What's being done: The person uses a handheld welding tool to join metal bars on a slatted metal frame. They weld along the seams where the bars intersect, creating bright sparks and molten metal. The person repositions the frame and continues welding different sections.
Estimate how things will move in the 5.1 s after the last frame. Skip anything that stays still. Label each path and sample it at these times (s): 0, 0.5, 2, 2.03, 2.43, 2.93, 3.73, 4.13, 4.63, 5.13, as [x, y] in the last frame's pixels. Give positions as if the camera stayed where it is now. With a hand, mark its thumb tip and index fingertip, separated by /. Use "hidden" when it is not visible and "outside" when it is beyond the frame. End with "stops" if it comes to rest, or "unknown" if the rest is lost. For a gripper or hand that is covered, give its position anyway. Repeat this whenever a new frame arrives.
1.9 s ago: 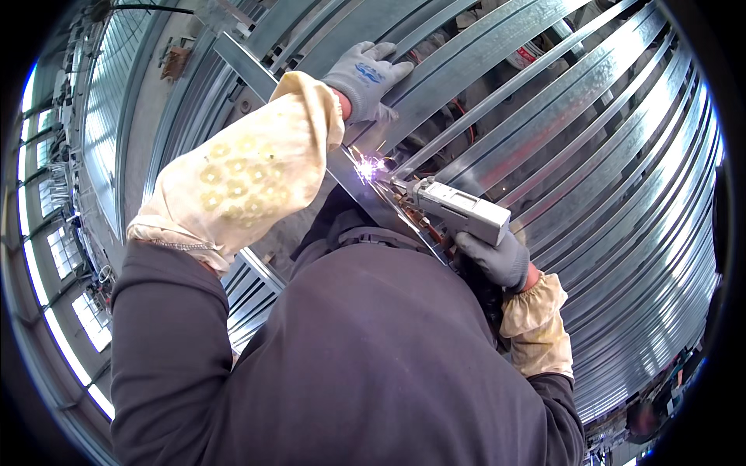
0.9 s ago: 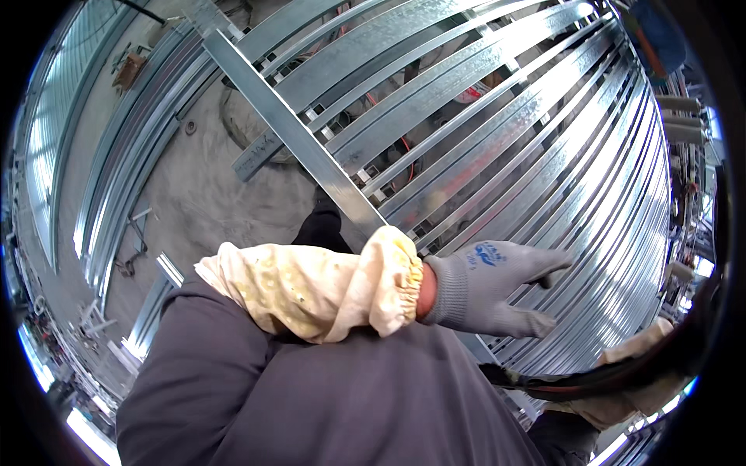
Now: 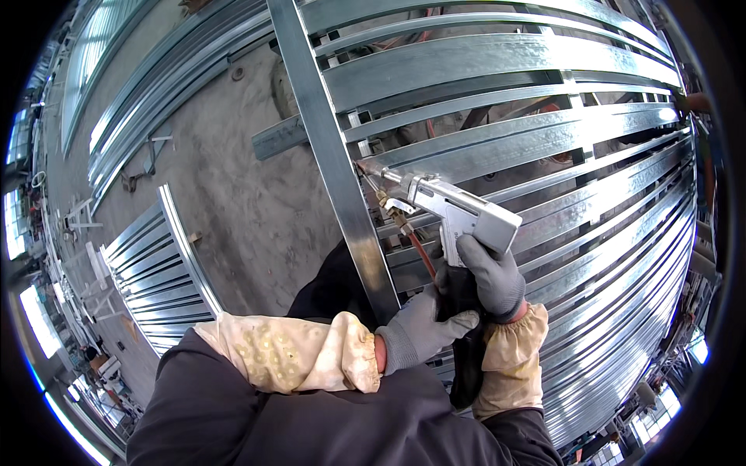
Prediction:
silver handheld laser welding gun: [462, 212] [461, 214] [464, 225] [464, 225] [464, 229] [465, 234] [466, 242] [467, 245] [467, 250] [466, 254]
left hand: [475, 317]/[467, 285] [475, 321]/[470, 294] [473, 333]/[469, 297] [473, 333]/[468, 298] [473, 337]/[468, 302] [473, 341]/[469, 305] [470, 346]/[468, 317] [471, 347]/[469, 318] [468, 351]/[466, 320] [470, 356]/[468, 322]
right hand: [459, 242]/[446, 231] [458, 244]/[446, 234] [458, 259]/[445, 250] [458, 259]/[445, 251] [458, 263]/[448, 254] [458, 270]/[445, 259] [460, 277]/[448, 266] [462, 279]/[446, 271] [460, 286]/[449, 271] [460, 292]/[450, 272]

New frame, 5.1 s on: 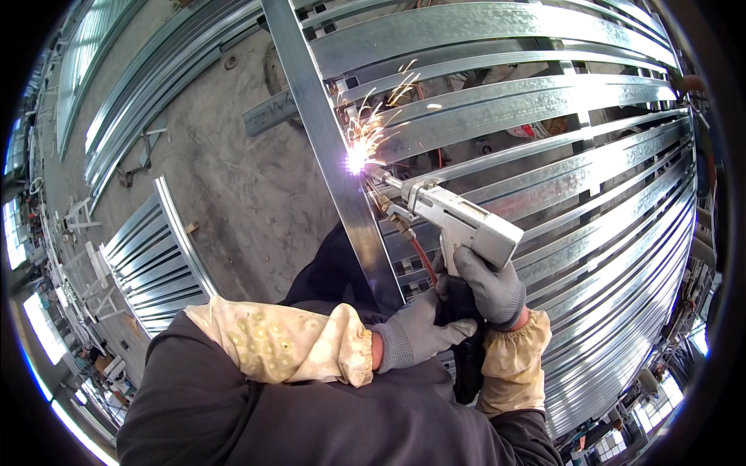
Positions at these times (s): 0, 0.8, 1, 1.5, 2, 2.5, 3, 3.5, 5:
silver handheld laser welding gun: [463, 218] [464, 226] [464, 228] [451, 237] [472, 210] [455, 188] [452, 191] [453, 192] [455, 199]
left hand: [471, 328]/[468, 293] [467, 332]/[469, 301] [465, 333]/[468, 304] [461, 336]/[462, 302] [464, 309]/[464, 292] [466, 281]/[460, 253] [462, 285]/[456, 248] [461, 284]/[455, 244] [459, 296]/[461, 275]
right hand: [458, 256]/[446, 237] [458, 264]/[449, 243] [457, 266]/[447, 245] [448, 269]/[443, 236] [461, 247]/[454, 224] [449, 219]/[439, 203] [445, 222]/[434, 203] [446, 221]/[433, 207] [447, 228]/[438, 214]

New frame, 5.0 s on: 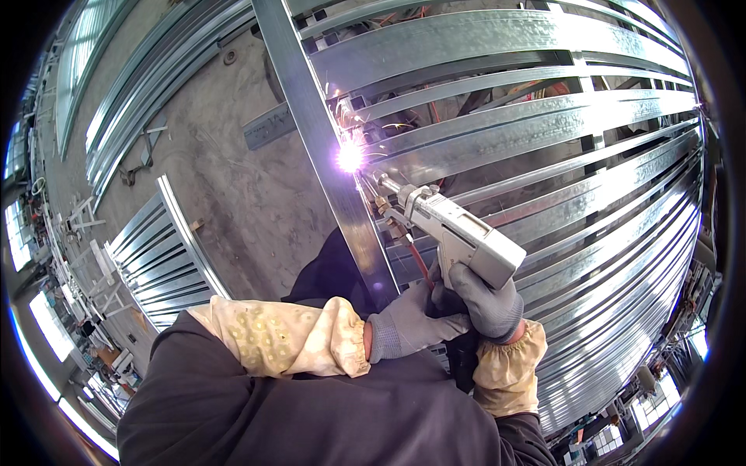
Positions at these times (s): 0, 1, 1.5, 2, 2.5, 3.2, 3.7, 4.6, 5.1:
silver handheld laser welding gun: [463, 233] [465, 243] [465, 248] [464, 253] [464, 258] [466, 262] [466, 264] [466, 269] [466, 272]
left hand: [461, 326]/[464, 304] [461, 328]/[463, 307] [460, 335]/[466, 306] [460, 340]/[465, 315] [463, 340]/[465, 306] [464, 347]/[464, 312] [463, 347]/[464, 319] [462, 351]/[466, 326] [465, 352]/[466, 328]
right hand: [452, 271]/[445, 252] [454, 281]/[445, 264] [452, 288]/[445, 272] [452, 293]/[443, 278] [453, 296]/[445, 280] [454, 300]/[445, 288] [454, 302]/[447, 289] [455, 308]/[447, 290] [456, 309]/[449, 290]

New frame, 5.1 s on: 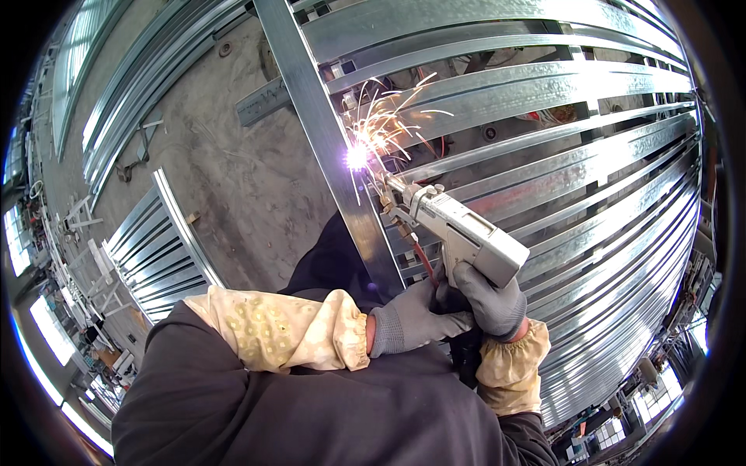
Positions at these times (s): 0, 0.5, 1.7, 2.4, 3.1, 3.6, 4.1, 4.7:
silver handheld laser welding gun: [466, 232] [468, 234] [468, 239] [473, 242] [483, 254] [478, 254] stops
left hand: [471, 322]/[470, 298] [466, 325]/[467, 302] [469, 330]/[467, 293] [465, 328]/[470, 307] [466, 337]/[443, 326] [455, 183]/[460, 155] [449, 168]/[475, 137] [437, 156]/[473, 127]
right hand: [458, 268]/[450, 250] [457, 273]/[448, 258] [458, 279]/[453, 254] [465, 280]/[457, 257] [483, 289]/[469, 256] [479, 284]/[458, 257] [476, 280]/[454, 253] [471, 280]/[453, 257]

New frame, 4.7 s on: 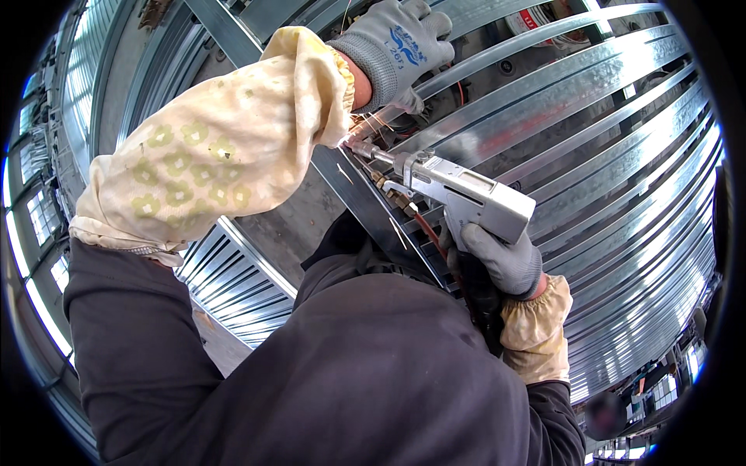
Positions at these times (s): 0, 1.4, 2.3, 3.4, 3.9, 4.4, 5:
silver handheld laser welding gun: [469, 193] [475, 204] [473, 206] [478, 214] [502, 256] [488, 226] [483, 224]
left hand: [414, 92]/[442, 50] [417, 91]/[446, 52] [422, 94]/[442, 53] [415, 93]/[437, 52] [434, 131]/[453, 88] stops
right hand: [467, 226]/[450, 202] [470, 238]/[456, 206] [466, 244]/[455, 209] [472, 253]/[463, 212] [496, 291]/[488, 250] [486, 256]/[471, 225] [481, 254]/[467, 217]

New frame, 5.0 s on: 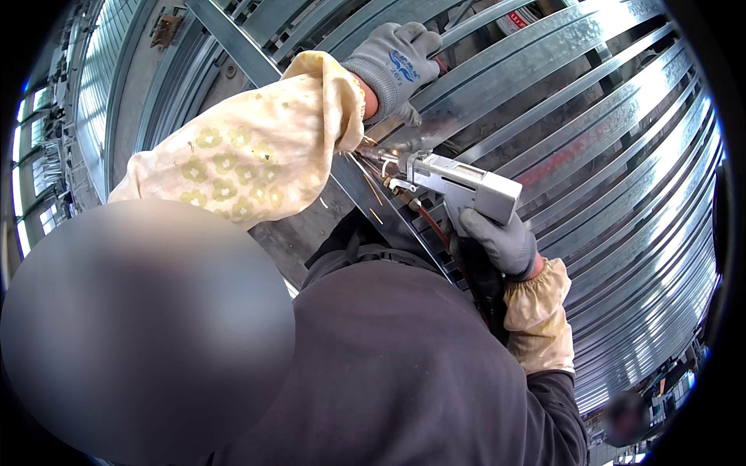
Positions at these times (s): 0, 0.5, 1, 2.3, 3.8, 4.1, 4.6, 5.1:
silver handheld laser welding gun: [464, 186] [464, 188] [463, 194] [469, 206] [475, 221] [477, 224] [479, 228] [482, 232]
right hand: [463, 214]/[450, 184] [462, 216]/[448, 188] [458, 223]/[449, 202] [465, 236]/[455, 223] [471, 253]/[460, 227] [473, 257]/[463, 223] [475, 261]/[465, 232] [478, 264]/[468, 235]

